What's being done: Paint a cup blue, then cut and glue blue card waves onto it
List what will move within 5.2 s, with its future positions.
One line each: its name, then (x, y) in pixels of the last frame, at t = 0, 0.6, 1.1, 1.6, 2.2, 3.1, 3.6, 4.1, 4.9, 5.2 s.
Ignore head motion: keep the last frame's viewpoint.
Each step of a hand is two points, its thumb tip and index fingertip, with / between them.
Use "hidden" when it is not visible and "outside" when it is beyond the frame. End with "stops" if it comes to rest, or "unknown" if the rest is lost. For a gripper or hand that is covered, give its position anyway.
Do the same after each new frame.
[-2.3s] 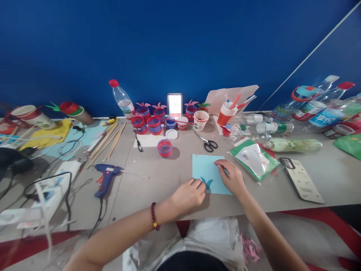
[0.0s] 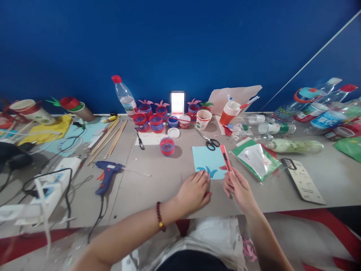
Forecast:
red craft knife: (227, 163) (236, 165) (247, 174) (236, 171) (235, 173) (241, 189) (229, 188) (226, 186) (224, 186) (222, 185)
light blue card sheet: (211, 163) (210, 161) (211, 156) stops
blue wave-shaped paper cutout: (206, 172) (207, 171) (209, 165) (211, 165) stops
left hand: (212, 194)/(211, 177) (210, 192)/(211, 176) (214, 186)/(213, 170) (211, 180)/(211, 174) (210, 179)/(213, 174) (211, 178)/(216, 168) (211, 175)/(216, 168) stops
right hand: (229, 171)/(225, 175) (236, 171)/(228, 170) (239, 173)/(237, 164) (237, 172)/(235, 162) (239, 170)/(231, 174) (230, 178)/(230, 177) (224, 176)/(221, 174) (220, 176)/(219, 175) (219, 175)/(218, 175) (218, 174)/(215, 174)

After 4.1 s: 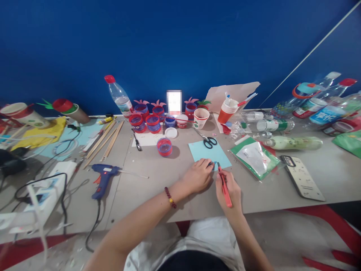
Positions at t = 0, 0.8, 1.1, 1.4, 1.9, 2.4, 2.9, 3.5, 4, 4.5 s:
red craft knife: (225, 187) (223, 187) (221, 185) (219, 184) (217, 186) (215, 189) (217, 191) (216, 192) (221, 190) (221, 190)
right hand: (219, 176)/(218, 175) (217, 175)/(216, 175) (217, 174)/(214, 174) (216, 174)/(213, 174) (214, 175)/(211, 178) (212, 177)/(210, 181) (213, 180)/(210, 181) (213, 181)/(210, 185) (216, 179)/(214, 178) (216, 178)/(213, 177)

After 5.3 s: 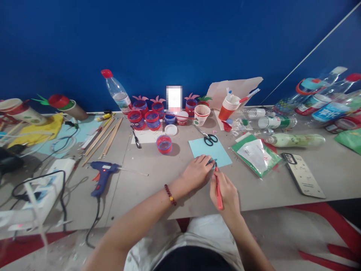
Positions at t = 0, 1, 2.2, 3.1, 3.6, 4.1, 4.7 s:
red craft knife: (218, 188) (218, 194) (221, 192) (219, 196) (221, 198) (259, 175) (240, 146)
right hand: (214, 177)/(211, 180) (214, 183)/(210, 185) (215, 181)/(212, 182) (215, 187)/(211, 188) (217, 187)/(213, 190) (245, 163)/(242, 165) (220, 143)/(228, 152)

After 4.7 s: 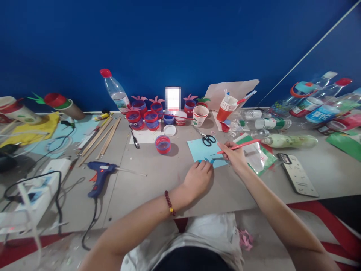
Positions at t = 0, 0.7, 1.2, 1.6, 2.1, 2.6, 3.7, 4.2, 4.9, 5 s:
red craft knife: (237, 147) (227, 144) (226, 144) (225, 144) (223, 143) (222, 143) (223, 142) (226, 142) (231, 144) (231, 145)
right hand: (218, 143)/(226, 152) (213, 148)/(221, 152) (212, 148)/(220, 152) (212, 148)/(219, 152) (211, 149)/(218, 151) (211, 148)/(218, 151) (212, 146)/(219, 150) (215, 146)/(221, 150) (218, 147)/(224, 152) (219, 148)/(223, 152)

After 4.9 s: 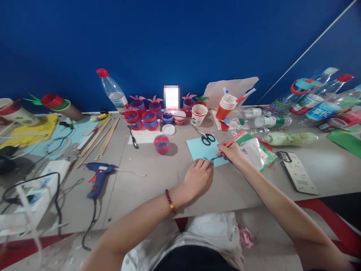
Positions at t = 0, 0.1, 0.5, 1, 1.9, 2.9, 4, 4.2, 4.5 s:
red craft knife: (230, 143) (230, 144) (231, 144) (235, 146) (240, 151) (242, 153) (245, 155) (251, 156) (246, 162)
right hand: (217, 146)/(223, 151) (218, 147)/(223, 151) (220, 147)/(224, 152) (222, 148)/(225, 152) (227, 149)/(229, 156) (227, 148)/(228, 158) (228, 149)/(228, 158) (234, 146)/(231, 155) (228, 157)/(226, 157)

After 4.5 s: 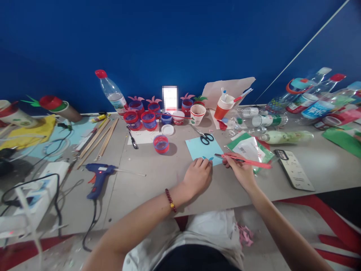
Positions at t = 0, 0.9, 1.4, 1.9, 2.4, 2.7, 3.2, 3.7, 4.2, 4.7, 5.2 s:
red craft knife: (244, 160) (242, 160) (243, 161) (243, 161) (244, 163) (243, 164) (242, 167) (241, 154) (230, 154) (227, 154) (227, 152)
right hand: (226, 156)/(225, 156) (226, 158)/(223, 157) (226, 159)/(223, 158) (227, 159)/(223, 158) (228, 159)/(225, 158) (227, 160)/(224, 159) (226, 162)/(223, 161) (225, 150)/(222, 151) (214, 153)/(216, 155) stops

